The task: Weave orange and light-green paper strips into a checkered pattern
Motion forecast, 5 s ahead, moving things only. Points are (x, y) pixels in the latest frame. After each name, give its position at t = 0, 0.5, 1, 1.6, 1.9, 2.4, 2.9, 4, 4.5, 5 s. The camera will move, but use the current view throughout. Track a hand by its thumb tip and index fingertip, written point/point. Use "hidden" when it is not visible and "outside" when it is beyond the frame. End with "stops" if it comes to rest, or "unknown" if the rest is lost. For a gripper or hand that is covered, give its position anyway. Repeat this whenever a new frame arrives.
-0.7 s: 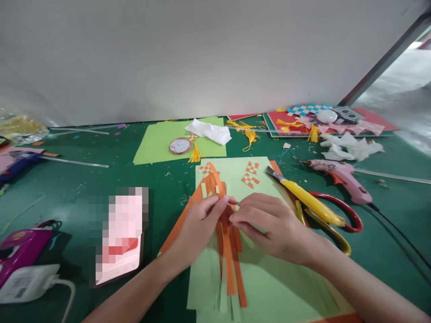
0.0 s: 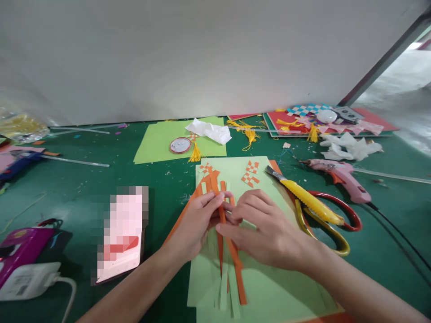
orange paper strip: (224, 226) (225, 225) (236, 216) (239, 219) (239, 226) (239, 230) (237, 234) (235, 235) stops
left hand: (227, 192)/(233, 195) (229, 196)/(233, 210) (238, 211)/(245, 231) (237, 212)/(251, 225) (239, 207)/(243, 228) (245, 211)/(240, 231) (246, 212)/(239, 235) (243, 210)/(247, 233) stops
right hand: (233, 227)/(222, 231) (224, 251)/(236, 261) (235, 206)/(249, 215) (237, 211)/(247, 216) (235, 216)/(241, 218) (235, 226)/(250, 228) (236, 227)/(248, 226) (242, 215)/(253, 220) (240, 215)/(248, 221) (238, 213)/(250, 224)

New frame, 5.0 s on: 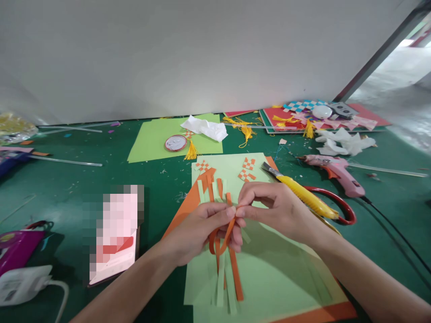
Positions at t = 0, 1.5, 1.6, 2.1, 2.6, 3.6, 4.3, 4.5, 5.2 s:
orange paper strip: (228, 233) (228, 231) (228, 232) (228, 232) (228, 231) (229, 226) (239, 204) (239, 203) (243, 196)
right hand: (233, 210)/(245, 221) (234, 210)/(237, 214) (234, 209)/(240, 217) (235, 209)/(243, 221) (237, 208)/(240, 217) (237, 204)/(242, 216) (246, 192)/(251, 203) (247, 191)/(251, 202) (254, 180)/(260, 191)

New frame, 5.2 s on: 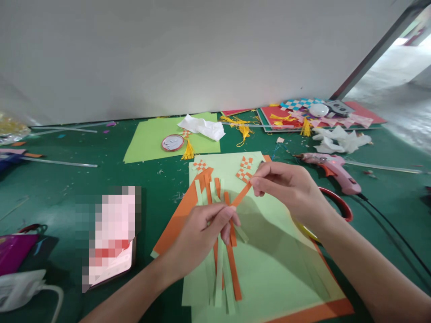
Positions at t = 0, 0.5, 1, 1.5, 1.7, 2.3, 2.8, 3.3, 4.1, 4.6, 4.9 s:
orange paper strip: (240, 196) (241, 191) (244, 185) (245, 185) (245, 187) (246, 192) (246, 193) (246, 194) (246, 194) (247, 194) (241, 200)
left hand: (233, 205)/(237, 230) (233, 206)/(235, 228) (225, 199)/(233, 216) (222, 199)/(231, 218) (227, 205)/(232, 224) (231, 211)/(232, 234) (232, 214)/(237, 235) (231, 216)/(237, 238) (231, 218)/(240, 234) (233, 220)/(238, 241) (221, 207)/(236, 229)
right hand: (251, 180)/(257, 190) (254, 174)/(261, 185) (262, 165)/(267, 177) (262, 165)/(266, 177) (261, 165)/(267, 177) (261, 166)/(269, 177) (261, 169)/(268, 178) (260, 169)/(267, 179) (261, 168)/(268, 178) (261, 169)/(266, 178) (256, 174)/(262, 183)

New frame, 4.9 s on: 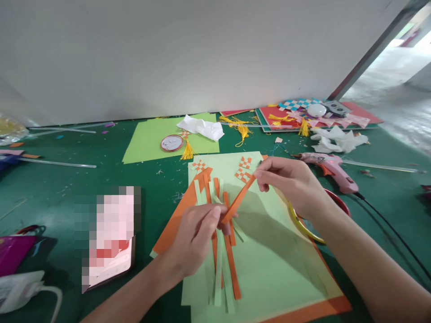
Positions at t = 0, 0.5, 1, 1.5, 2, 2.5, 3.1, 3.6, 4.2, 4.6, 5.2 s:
orange paper strip: (239, 199) (232, 207) (230, 203) (226, 213) (217, 222) (215, 221) (217, 224) (233, 207) (241, 192) (242, 191) (228, 215)
left hand: (219, 206)/(235, 228) (235, 209)/(235, 234) (233, 208)/(236, 231) (233, 204)/(238, 226) (227, 197)/(234, 214) (223, 195)/(232, 213) (230, 200)/(233, 221) (234, 207)/(239, 230) (236, 206)/(239, 225) (228, 208)/(237, 194) (229, 198)/(243, 216)
right hand: (254, 173)/(260, 182) (234, 204)/(240, 211) (235, 198)/(238, 203) (234, 206)/(237, 210) (240, 192)/(229, 182) (237, 197)/(222, 188) (232, 201)/(232, 208) (237, 196)/(242, 204) (253, 174)/(259, 182) (256, 170)/(260, 177) (242, 187)/(247, 194)

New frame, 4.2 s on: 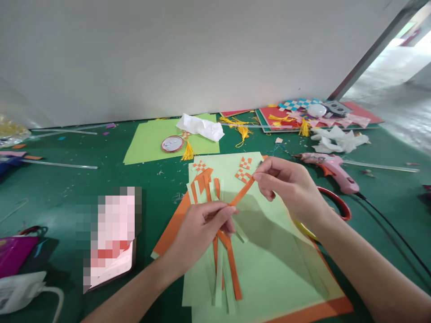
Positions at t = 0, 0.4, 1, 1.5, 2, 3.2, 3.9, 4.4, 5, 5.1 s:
orange paper strip: (242, 193) (242, 191) (228, 216) (237, 199) (240, 193) (244, 187) (242, 214) (257, 237) (250, 233) (250, 233)
left hand: (236, 207)/(240, 225) (228, 208)/(237, 195) (229, 199)/(244, 217) (233, 203)/(241, 225) (232, 202)/(241, 221) (231, 206)/(238, 223) (191, 184)/(215, 203) (225, 251)/(242, 248) (221, 241)/(238, 243) (220, 242)/(239, 242)
right hand: (254, 174)/(260, 182) (257, 170)/(261, 177) (242, 187)/(248, 195) (246, 183)/(252, 193) (251, 175)/(257, 184) (262, 166)/(269, 174) (250, 189)/(249, 191) (248, 199)/(252, 205) (244, 194)/(234, 186) (243, 196)/(233, 191)

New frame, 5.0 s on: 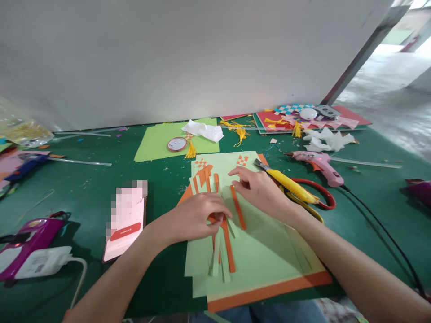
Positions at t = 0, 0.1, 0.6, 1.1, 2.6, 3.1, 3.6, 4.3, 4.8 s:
orange paper strip: (213, 240) (213, 240) (213, 231) (213, 221) (209, 208) (209, 208) (208, 206) (242, 179) (227, 168)
light-green paper strip: (217, 247) (217, 247) (217, 247) (217, 247) hidden hidden (213, 238) (241, 187) (252, 197)
left hand: (217, 220)/(232, 222) (216, 220)/(232, 221) (211, 222)/(228, 224) (211, 196)/(218, 198) (201, 182)/(214, 184) (202, 183)/(215, 185) (206, 185)/(219, 187) (226, 192)/(227, 204) (211, 182)/(218, 191)
right hand: (237, 183)/(230, 177) (236, 185)/(229, 181) (233, 190)/(226, 190) (234, 212)/(226, 217) (216, 249)/(222, 251) (214, 253)/(219, 256) (214, 228)/(212, 238) (253, 161)/(254, 168) (259, 154)/(252, 157)

